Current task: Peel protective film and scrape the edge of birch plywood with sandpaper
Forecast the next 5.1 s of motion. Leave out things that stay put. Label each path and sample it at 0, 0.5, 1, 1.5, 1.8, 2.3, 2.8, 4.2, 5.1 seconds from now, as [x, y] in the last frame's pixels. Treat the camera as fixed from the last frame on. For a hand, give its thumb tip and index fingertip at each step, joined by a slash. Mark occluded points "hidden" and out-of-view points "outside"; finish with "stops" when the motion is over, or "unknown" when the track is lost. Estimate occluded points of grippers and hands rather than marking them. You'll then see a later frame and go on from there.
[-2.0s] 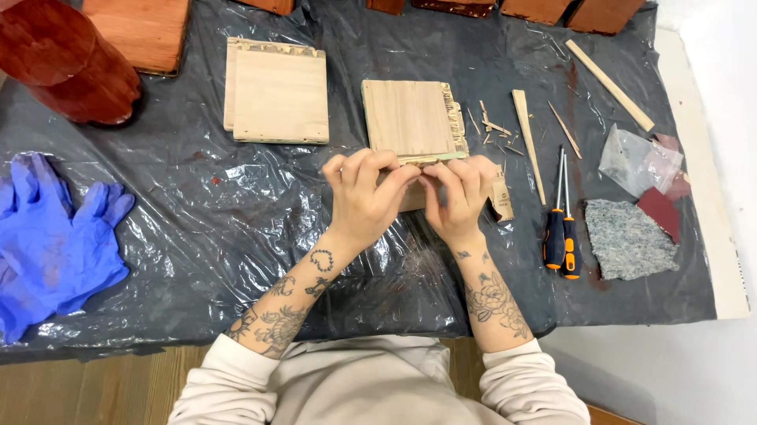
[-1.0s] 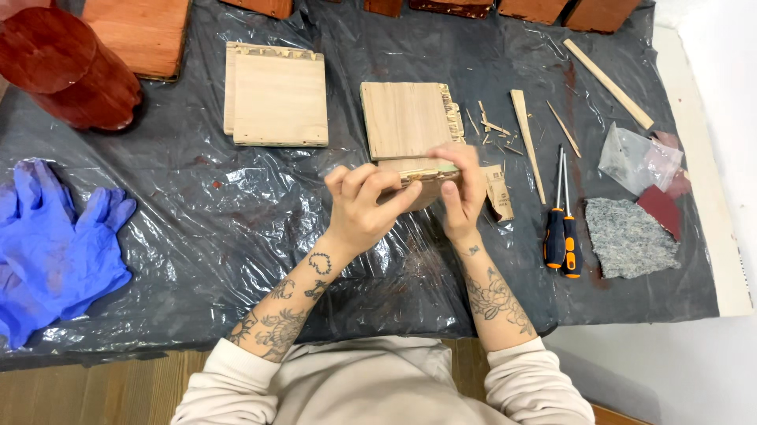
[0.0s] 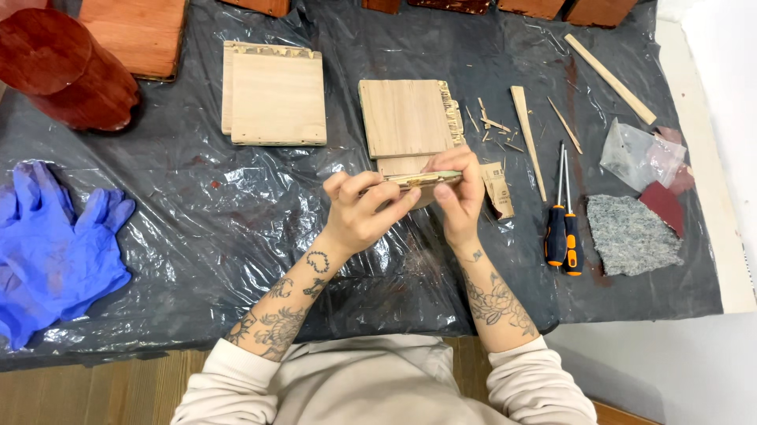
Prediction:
left hand: [413, 192]/[418, 195] [413, 191]/[417, 194] [408, 197]/[415, 195] [405, 214]/[416, 192] [405, 215]/[418, 192] [390, 205]/[405, 192] [399, 182]/[401, 181] [410, 193]/[391, 165] [408, 190]/[389, 164]
right hand: [438, 178]/[435, 171] [422, 179]/[439, 167] [424, 179]/[437, 166] [429, 177]/[433, 168] [425, 177]/[434, 167] [415, 187]/[437, 168] [405, 181]/[416, 173] [443, 187]/[443, 184] [422, 176]/[454, 181]

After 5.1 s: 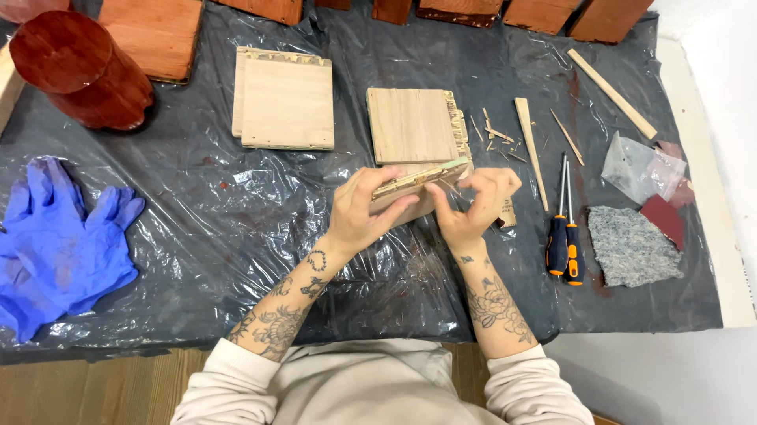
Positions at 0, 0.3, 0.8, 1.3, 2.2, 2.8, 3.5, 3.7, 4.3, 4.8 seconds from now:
right hand: [427, 181]/[459, 187] [434, 180]/[447, 189] [453, 183]/[448, 197] [477, 161]/[495, 129] [440, 176]/[442, 161] [439, 174]/[443, 166] [454, 171]/[460, 183] [440, 172]/[447, 156] [492, 154]/[491, 154] [464, 179]/[476, 165]

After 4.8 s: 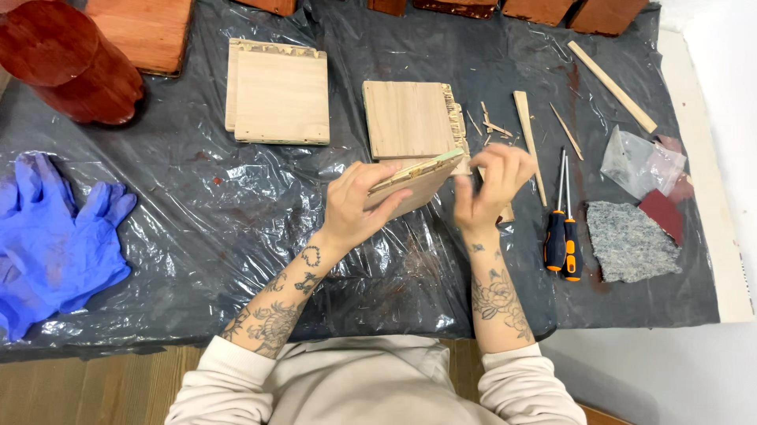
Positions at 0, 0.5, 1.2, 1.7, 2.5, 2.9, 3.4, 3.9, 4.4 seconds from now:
right hand: [462, 174]/[474, 160] [449, 170]/[454, 182] [488, 142]/[495, 116] [436, 172]/[462, 144] [433, 186]/[444, 177] [441, 178]/[443, 172] [438, 175]/[439, 163] [439, 185]/[436, 166] [432, 185]/[438, 175]

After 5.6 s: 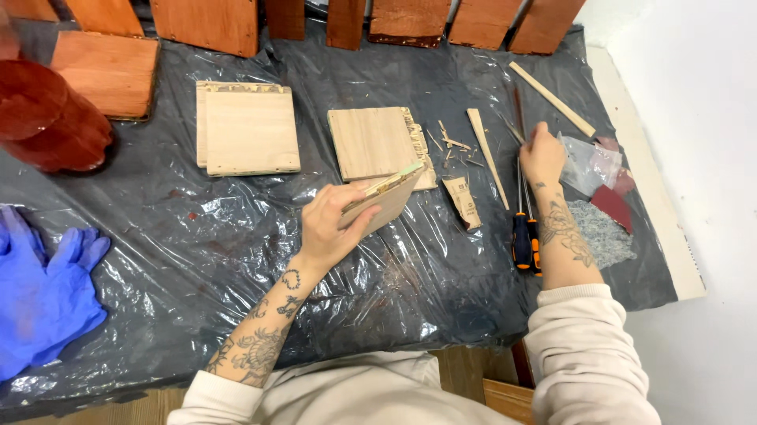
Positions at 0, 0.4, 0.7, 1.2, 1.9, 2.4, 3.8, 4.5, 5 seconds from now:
thin pointed wooden stick: [518, 135] [506, 110] [490, 141] [465, 163] [435, 151] [424, 123] [389, 134] [521, 147] [519, 153]
right hand: [532, 144]/[535, 138] [514, 132]/[515, 124] [500, 146]/[481, 153] [504, 192]/[481, 163] [431, 154]/[418, 164] [412, 143]/[412, 163] [394, 151]/[412, 169] [513, 143]/[525, 149] [451, 146]/[453, 142]

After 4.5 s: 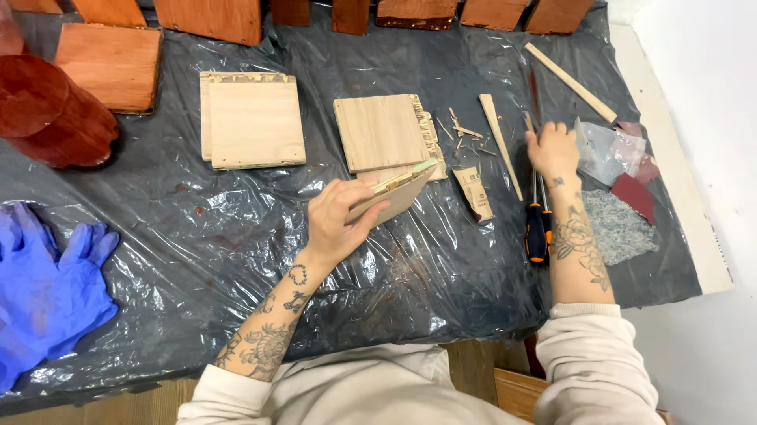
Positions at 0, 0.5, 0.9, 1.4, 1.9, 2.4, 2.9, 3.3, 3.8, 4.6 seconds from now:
small wood splinter: [468, 132] [479, 127] [487, 122] [470, 139] [445, 164] [480, 137] [463, 140] stops
left hand: [384, 200]/[374, 192] [387, 201]/[373, 194] [385, 201]/[372, 194] [386, 201]/[371, 193] [385, 199]/[370, 191] [383, 198]/[369, 190] [382, 198]/[368, 188] [379, 195]/[364, 184] [379, 191]/[362, 181] [382, 196]/[366, 189]
right hand: [526, 131]/[539, 137] [460, 135]/[463, 131] [472, 117]/[475, 117] [464, 141]/[457, 125] [451, 172]/[458, 137] [478, 137]/[488, 110] [438, 173]/[443, 152] [404, 181]/[409, 170] [398, 177]/[406, 165] [420, 166]/[412, 150]

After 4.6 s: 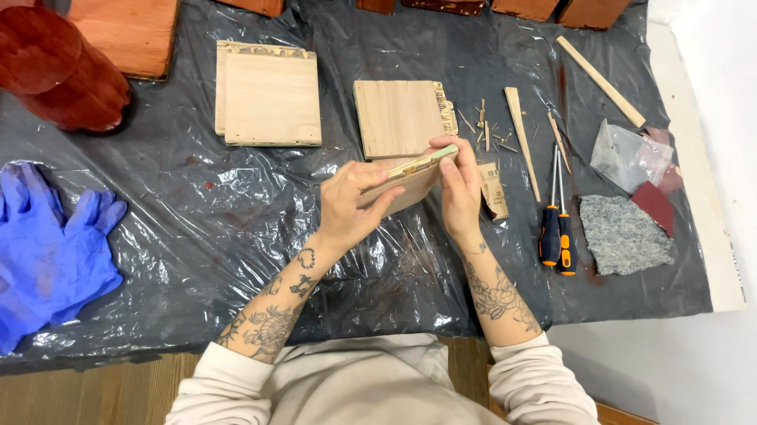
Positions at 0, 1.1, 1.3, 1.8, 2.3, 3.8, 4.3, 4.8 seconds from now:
square plywood panel: [408, 179] [411, 186] [410, 188] [395, 189] [381, 176] [378, 171] [373, 168] [383, 175]
left hand: [402, 186]/[387, 177] [405, 192]/[392, 186] [409, 195]/[384, 177] [413, 255]/[421, 234] [414, 228]/[414, 221] [415, 216]/[412, 216] stops
right hand: [444, 158]/[436, 140] [456, 160]/[454, 151] [456, 163]/[454, 148] [478, 182]/[487, 175] [457, 177]/[454, 157] [447, 162]/[446, 162] [506, 156]/[465, 157] [500, 178]/[443, 161]

